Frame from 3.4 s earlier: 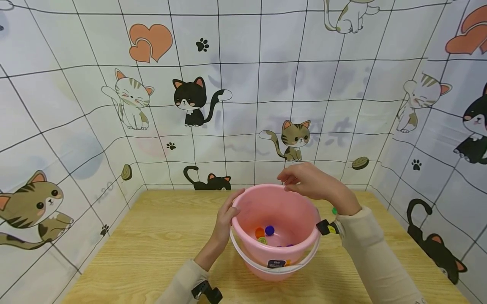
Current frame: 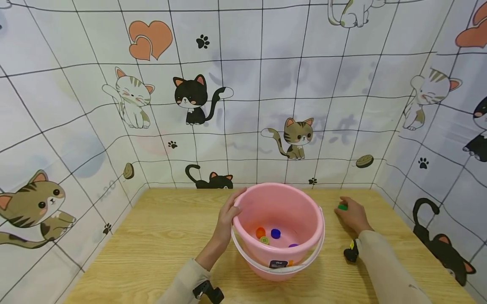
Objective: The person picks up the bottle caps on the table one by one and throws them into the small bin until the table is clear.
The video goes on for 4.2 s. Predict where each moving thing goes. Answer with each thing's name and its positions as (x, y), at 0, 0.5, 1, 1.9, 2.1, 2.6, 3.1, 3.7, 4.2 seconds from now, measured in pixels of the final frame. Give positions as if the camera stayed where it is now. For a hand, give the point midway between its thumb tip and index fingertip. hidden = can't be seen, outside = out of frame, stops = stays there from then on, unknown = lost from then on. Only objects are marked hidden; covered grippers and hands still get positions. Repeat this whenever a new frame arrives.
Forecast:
green bottle cap: (342, 208) (341, 210) (335, 213) (330, 211) (328, 210) (328, 205) (328, 200) (328, 196) (328, 193)
right hand: (343, 204) (342, 209) (339, 213) (331, 211) (331, 210) (330, 205) (330, 200) (331, 196) (330, 195)

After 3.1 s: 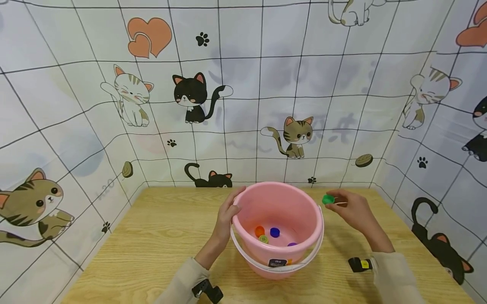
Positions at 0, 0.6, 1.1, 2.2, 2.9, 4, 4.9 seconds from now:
green bottle cap: (328, 199) (327, 195) (328, 193) (327, 192) (326, 192) (322, 194) (312, 183)
right hand: (329, 199) (330, 196) (329, 194) (329, 193) (329, 193) (324, 195) (313, 184)

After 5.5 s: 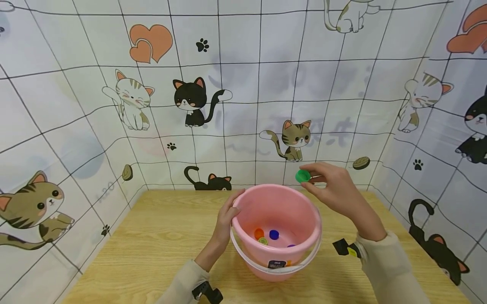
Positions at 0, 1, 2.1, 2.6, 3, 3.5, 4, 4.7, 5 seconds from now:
green bottle cap: (303, 177) (289, 169) (279, 174) (279, 174) (279, 175) (281, 177) (281, 179) (281, 181) (278, 193)
right hand: (305, 178) (291, 171) (281, 177) (280, 176) (281, 177) (282, 179) stops

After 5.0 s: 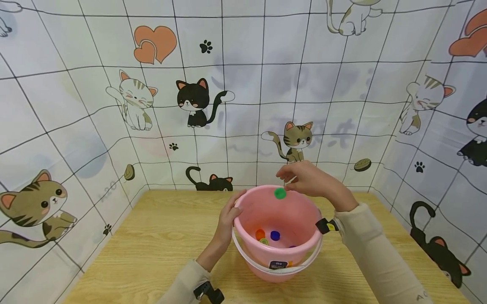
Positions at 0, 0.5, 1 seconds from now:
green bottle cap: (280, 193) (269, 234) (269, 234)
right hand: (284, 184) (287, 182) (304, 181)

